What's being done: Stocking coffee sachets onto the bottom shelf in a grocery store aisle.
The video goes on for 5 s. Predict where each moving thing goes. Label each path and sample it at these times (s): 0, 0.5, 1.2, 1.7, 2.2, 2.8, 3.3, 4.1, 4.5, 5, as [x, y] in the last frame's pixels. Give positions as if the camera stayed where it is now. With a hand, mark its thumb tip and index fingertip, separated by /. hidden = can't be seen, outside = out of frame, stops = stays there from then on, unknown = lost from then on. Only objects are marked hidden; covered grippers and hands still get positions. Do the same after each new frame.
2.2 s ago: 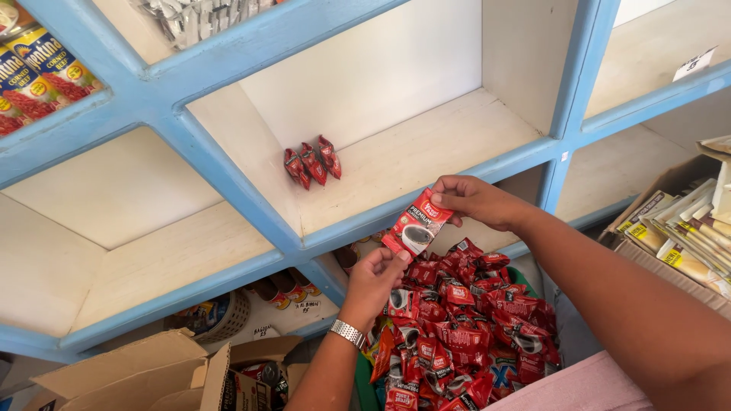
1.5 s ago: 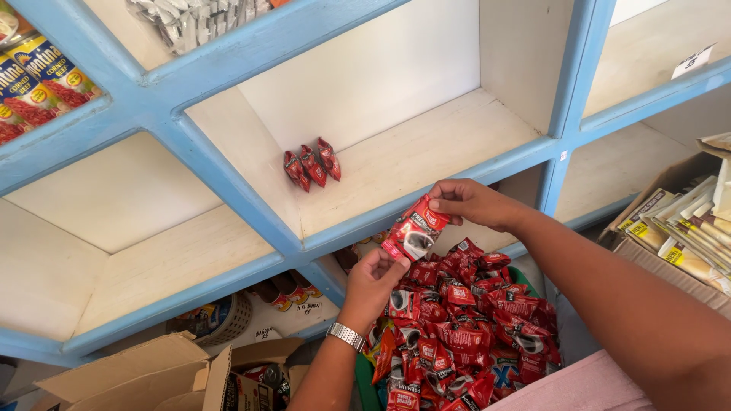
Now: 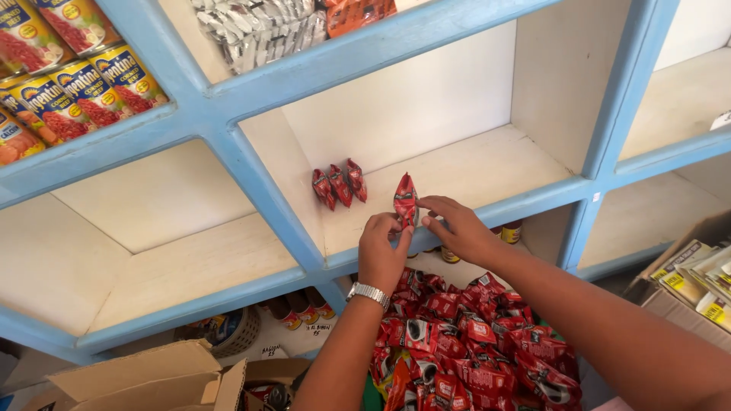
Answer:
red coffee sachet: [405, 202] [386, 192] [367, 169] [363, 165] [369, 168] [364, 165] [366, 165] [372, 171] stops
left hand: [410, 228]/[397, 229] [399, 213]/[388, 213] [387, 213]/[376, 186] [386, 211]/[372, 181] [379, 205]/[362, 182] [384, 207]/[361, 179] [385, 207]/[360, 179] [377, 202]/[368, 190] [423, 215]/[419, 214] [456, 307]/[446, 271]
right hand: [424, 220]/[415, 199] [403, 197]/[398, 182] [374, 178]/[380, 157] [372, 173]/[381, 152] [375, 173]/[381, 152] [374, 184]/[379, 155] [373, 185]/[384, 153] [387, 195]/[386, 158] [441, 212]/[435, 197] [473, 285]/[457, 274]

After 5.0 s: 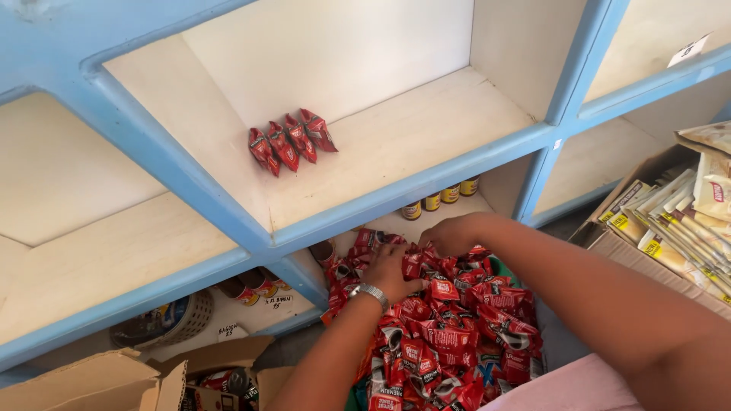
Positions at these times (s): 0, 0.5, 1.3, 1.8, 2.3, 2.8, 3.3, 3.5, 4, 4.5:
red coffee sachet: hidden [405, 249] [390, 197] [395, 193] [382, 183] [347, 188] [313, 190] [311, 195] [285, 195] [282, 187]
left hand: [423, 281]/[410, 244] [404, 260]/[400, 239] [360, 185]/[362, 206] [370, 203]/[362, 208] [377, 206]/[364, 210] [356, 210]/[340, 208] [342, 208]/[323, 209] [341, 213]/[306, 209] [349, 229]/[300, 195] [358, 233]/[288, 192]
right hand: [438, 257]/[422, 246] [428, 269]/[412, 240] [418, 196]/[424, 201] [423, 178]/[428, 179] [411, 191]/[413, 169] [369, 191]/[360, 173] [336, 194]/[323, 178] [334, 200]/[319, 183] [310, 204]/[298, 188] [316, 204]/[295, 184]

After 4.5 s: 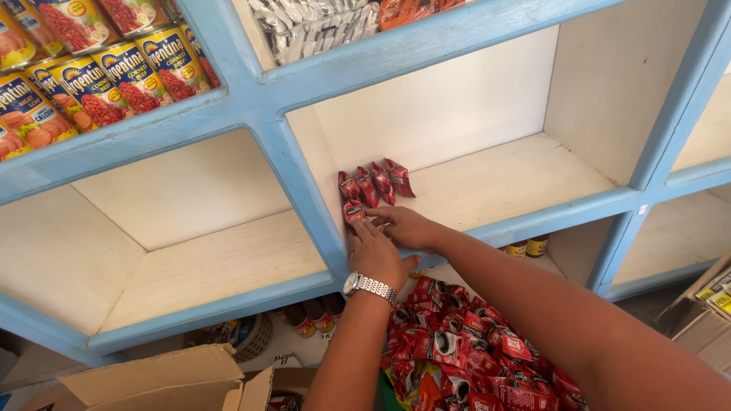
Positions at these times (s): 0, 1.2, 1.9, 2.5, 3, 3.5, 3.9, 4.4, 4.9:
red coffee sachet: hidden hidden hidden [496, 301] [502, 294] [495, 294] [479, 246] [479, 227] [482, 223]
left hand: [419, 263]/[359, 219] [420, 265]/[373, 211] [501, 333]/[486, 290] [483, 352]/[477, 322] [479, 346]/[471, 317] [482, 315]/[466, 294] [472, 263]/[469, 265] [451, 221]/[444, 242] [450, 220]/[449, 241]
right hand: [381, 232]/[363, 212] [390, 229]/[374, 204] [485, 299]/[470, 292] [516, 302]/[498, 284] [515, 284]/[506, 283] [517, 280]/[507, 277] [507, 237]/[498, 233] [508, 215]/[509, 224] [516, 210]/[516, 219]

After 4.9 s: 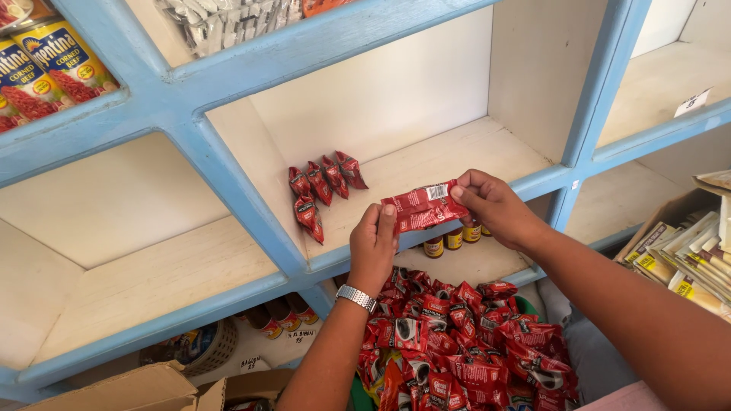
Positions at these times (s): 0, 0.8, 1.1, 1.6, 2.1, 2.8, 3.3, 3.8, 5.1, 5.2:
red coffee sachet: [424, 207] [423, 212] [429, 215] [426, 210] [406, 197] [378, 200] [336, 201] [321, 205] [310, 205] [312, 202]
left hand: [392, 207]/[395, 227] [409, 229]/[397, 226] [412, 233]/[404, 221] [404, 228]/[399, 227] [398, 228]/[400, 222] [396, 232]/[400, 223] [374, 229]/[368, 214] [360, 227]/[353, 217] [337, 229]/[341, 218] [338, 230]/[342, 221]
right hand: [454, 191]/[455, 200] [457, 202]/[453, 201] [455, 203]/[454, 201] [459, 198]/[455, 197] [449, 192]/[443, 181] [406, 204]/[399, 192] [367, 199]/[362, 196] [355, 206]/[350, 201] [354, 219]/[335, 200] [355, 217]/[338, 196]

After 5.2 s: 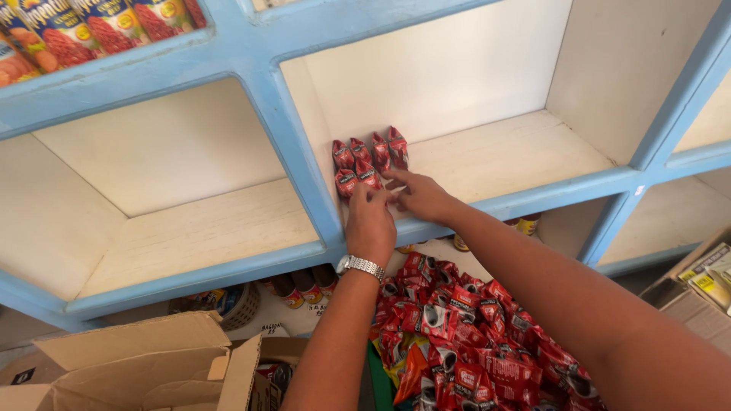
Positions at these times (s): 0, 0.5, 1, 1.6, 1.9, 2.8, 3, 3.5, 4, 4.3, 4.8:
red coffee sachet: [368, 175] [390, 183] stops
red coffee sachet: hidden hidden hidden [445, 301] [463, 277] [467, 258] [468, 262] [468, 273] [448, 219] [425, 196] [402, 193]
left hand: [384, 208]/[389, 199] [394, 210]/[395, 212] [436, 285]/[438, 283] [421, 305]/[420, 292] [445, 278]/[435, 266] [425, 267]/[420, 253] [431, 271]/[427, 260] [443, 295]/[435, 295] [431, 249]/[426, 245] [413, 220]/[410, 219] [410, 218]/[406, 219]
right hand: [399, 198]/[383, 174] [406, 220]/[400, 205] [468, 282]/[445, 260] [486, 284]/[459, 265] [479, 269]/[465, 251] [493, 237]/[484, 231] [494, 238]/[483, 233] [484, 245]/[477, 243] [456, 193]/[452, 191] [434, 177]/[431, 170] [421, 209]/[404, 186]

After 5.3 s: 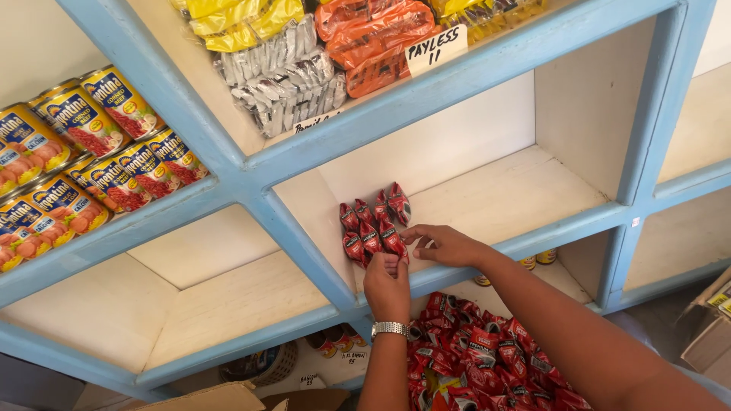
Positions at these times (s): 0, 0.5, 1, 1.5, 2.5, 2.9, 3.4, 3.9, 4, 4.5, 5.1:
red coffee sachet: hidden hidden hidden hidden hidden hidden [453, 323] [457, 300] [456, 299] [446, 278] [444, 245]
left hand: [403, 260]/[396, 262] [402, 258]/[396, 260] [403, 254]/[396, 258] [404, 257]/[392, 245] [431, 311]/[422, 295] [457, 382]/[435, 372] [452, 346]/[430, 312] [435, 322]/[431, 316] [434, 321]/[430, 315] [425, 296]/[424, 294] [426, 261]/[422, 256]
right hand: [416, 253]/[400, 232] [417, 252]/[405, 236] [418, 250]/[404, 240] [422, 248]/[399, 227] [463, 294]/[441, 276] [467, 335]/[443, 326] [464, 316]/[456, 307] [480, 284]/[475, 283] [481, 282]/[477, 281] [470, 264]/[465, 252] [474, 263]/[465, 231]

